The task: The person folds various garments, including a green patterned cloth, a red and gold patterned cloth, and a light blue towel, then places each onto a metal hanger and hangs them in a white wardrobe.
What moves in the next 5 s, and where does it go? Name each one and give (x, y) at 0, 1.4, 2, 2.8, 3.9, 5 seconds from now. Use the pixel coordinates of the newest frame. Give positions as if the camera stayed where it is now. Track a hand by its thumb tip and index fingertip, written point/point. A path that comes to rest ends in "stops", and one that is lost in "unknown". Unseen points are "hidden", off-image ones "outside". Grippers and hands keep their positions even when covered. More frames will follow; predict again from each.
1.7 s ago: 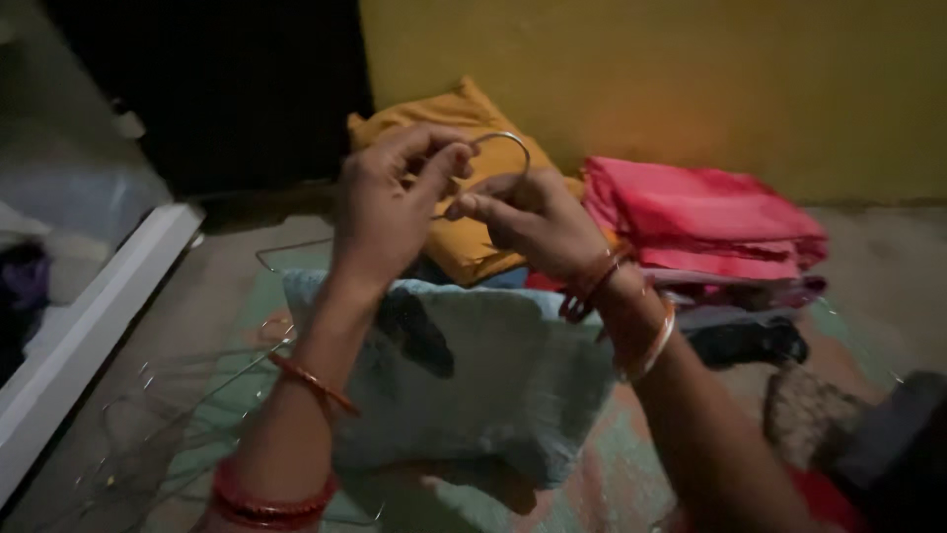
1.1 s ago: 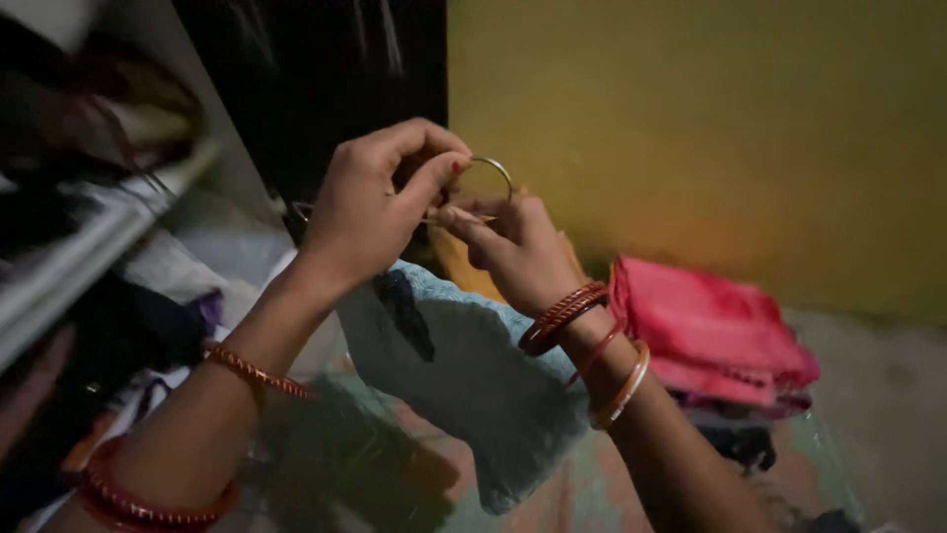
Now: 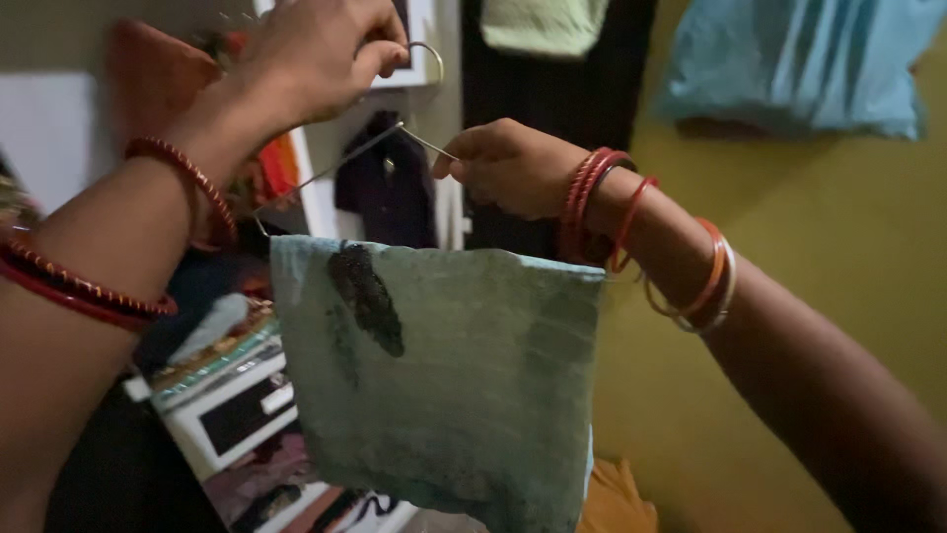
light blue towel: (436, 378) (63, 185) (28, 124) (85, 145) (94, 92) hidden
metal wire hanger: (407, 163) outside outside outside hidden hidden
left hand: (397, 52)/(390, 47) outside outside outside outside (551, 293)/(568, 287)
right hand: (440, 171)/(434, 179) outside outside outside (212, 63)/(206, 33) (547, 317)/(553, 317)

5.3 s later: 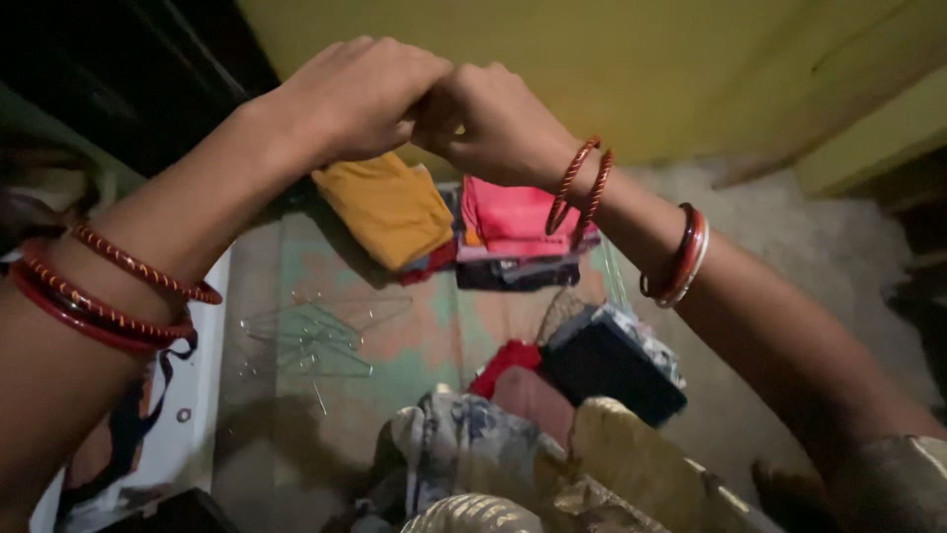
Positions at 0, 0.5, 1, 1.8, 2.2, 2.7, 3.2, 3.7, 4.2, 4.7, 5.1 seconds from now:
tangled bunch of metal hangers: (311, 341) (311, 341) (311, 341) (311, 341) (139, 397) (113, 382) (118, 398) (109, 401) (123, 388) (145, 372) (143, 365)
metal wire hanger: hidden hidden hidden hidden hidden (222, 416) (227, 393) (226, 391) (225, 412) (217, 398) (217, 381)
left hand: (413, 119)/(426, 101) (385, 241)/(400, 225) (304, 311)/(316, 294) (195, 449)/(174, 438) (253, 423)/(240, 399) (224, 373)/(216, 363) (216, 449)/(211, 436) (214, 426)/(211, 420) (223, 431)/(210, 413) (199, 435)/(191, 418) (189, 417)/(184, 407)
right hand: (427, 135)/(424, 126) (390, 259)/(395, 249) (317, 327)/(317, 320) (300, 357)/(303, 317) (253, 356)/(255, 316) (247, 362)/(207, 342) (272, 327)/(258, 315) (231, 392)/(250, 394) (260, 379)/(265, 376) (273, 341)/(276, 333) (265, 319)/(269, 317)

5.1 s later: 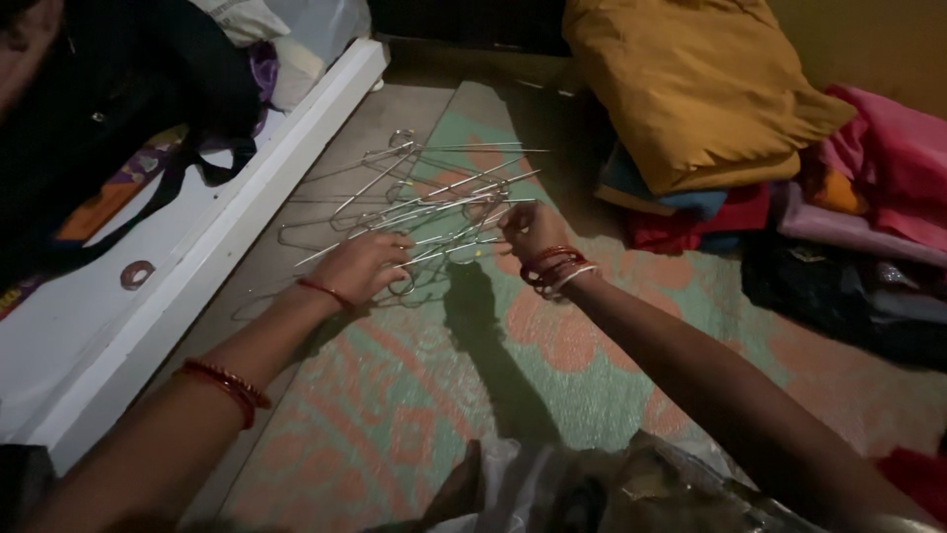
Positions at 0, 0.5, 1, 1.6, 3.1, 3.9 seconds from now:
tangled bunch of metal hangers: (422, 207) (418, 205) (418, 202) (405, 206) (417, 235) (422, 266)
metal wire hanger: (436, 259) (433, 265) (433, 275) (443, 268) (450, 158) (456, 157)
left hand: (403, 278)/(402, 265) (399, 278)/(416, 274) (392, 276)/(441, 256) (430, 285)/(449, 279) (384, 113)/(390, 129) (358, 105)/(369, 130)
right hand: (503, 226)/(506, 227) (503, 200)/(511, 206) (503, 229)/(511, 228) (499, 222)/(500, 212) (496, 205)/(499, 195) (539, 138)/(532, 150)

